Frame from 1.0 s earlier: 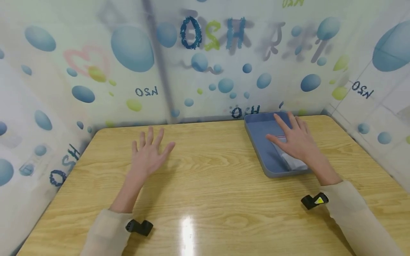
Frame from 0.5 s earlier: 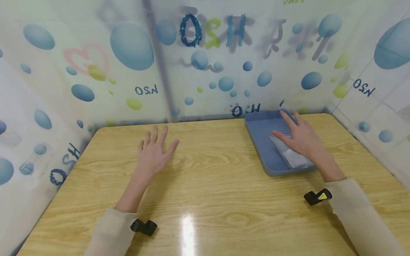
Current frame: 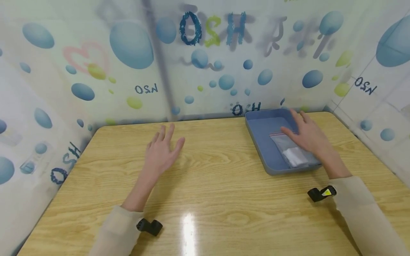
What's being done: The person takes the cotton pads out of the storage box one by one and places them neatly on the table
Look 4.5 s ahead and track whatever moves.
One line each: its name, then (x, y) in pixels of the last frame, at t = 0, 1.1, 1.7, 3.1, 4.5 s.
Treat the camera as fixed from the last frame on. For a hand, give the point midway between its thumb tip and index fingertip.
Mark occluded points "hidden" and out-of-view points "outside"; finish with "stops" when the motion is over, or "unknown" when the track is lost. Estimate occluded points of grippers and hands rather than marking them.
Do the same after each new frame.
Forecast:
blue plastic storage box: (281, 142) (283, 141) (283, 141) (273, 139) (269, 139)
left hand: (174, 131) (189, 132) (196, 133) (221, 138) (251, 139)
right hand: (283, 118) (299, 134) (303, 135) (291, 132) (287, 132)

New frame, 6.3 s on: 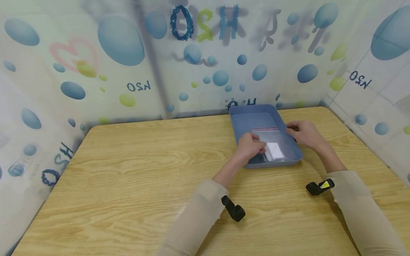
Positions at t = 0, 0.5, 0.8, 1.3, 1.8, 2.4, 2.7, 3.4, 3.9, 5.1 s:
clear zip bag with cotton pad: (270, 144) (271, 144) (272, 144) (272, 143) (271, 140) (267, 139) (266, 138) (254, 130) (243, 127) (220, 124)
left hand: (260, 141) (261, 142) (261, 141) (262, 140) (262, 137) (257, 137) (255, 135) (245, 127) (233, 124) (208, 120)

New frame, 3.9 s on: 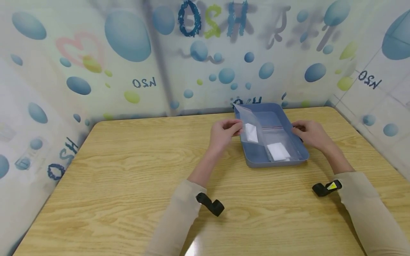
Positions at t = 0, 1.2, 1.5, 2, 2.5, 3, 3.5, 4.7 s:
clear zip bag with cotton pad: (249, 126) (225, 122) (222, 124) (218, 127) (220, 131) stops
left hand: (239, 123) (213, 118) (211, 119) (209, 124) (206, 128) (206, 130) (206, 131) (212, 123)

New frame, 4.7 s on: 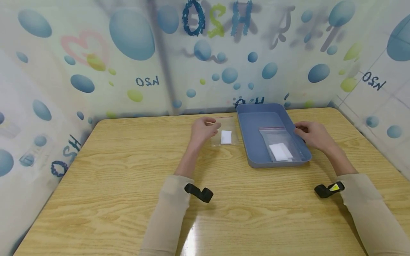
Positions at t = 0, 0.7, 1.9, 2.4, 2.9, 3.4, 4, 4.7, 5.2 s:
left hand: (215, 123) (232, 122) (252, 129) (258, 133) (260, 134) (261, 136) (261, 137) (269, 139) (269, 141)

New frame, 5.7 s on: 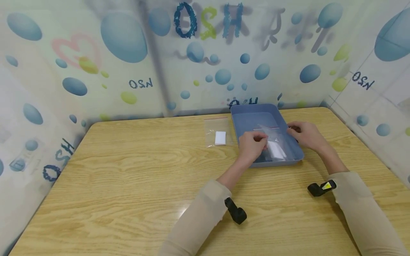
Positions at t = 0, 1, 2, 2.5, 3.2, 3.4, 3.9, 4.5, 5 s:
clear zip bag with cotton pad: (275, 144) (272, 145) (262, 141) (251, 134) (234, 126) (229, 125) (220, 123) (207, 123) (199, 124)
left hand: (265, 138) (260, 137) (247, 131) (237, 124) (219, 118) (214, 116) (203, 114) (191, 114) (183, 115)

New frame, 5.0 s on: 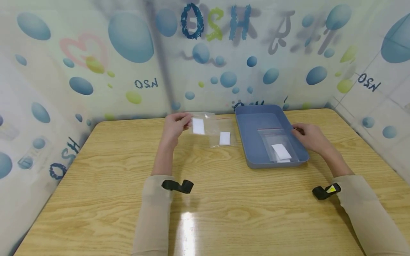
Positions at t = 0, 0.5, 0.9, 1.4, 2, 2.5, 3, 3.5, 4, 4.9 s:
clear zip bag with cotton pad: (204, 124) (198, 127) (194, 130) (191, 133) (196, 135) (196, 135) (196, 135) (196, 135) (196, 135) hidden
left hand: (188, 115) (182, 119) (180, 123) (177, 128) (179, 132) (178, 132) (178, 129) (183, 125) (194, 121) (209, 116)

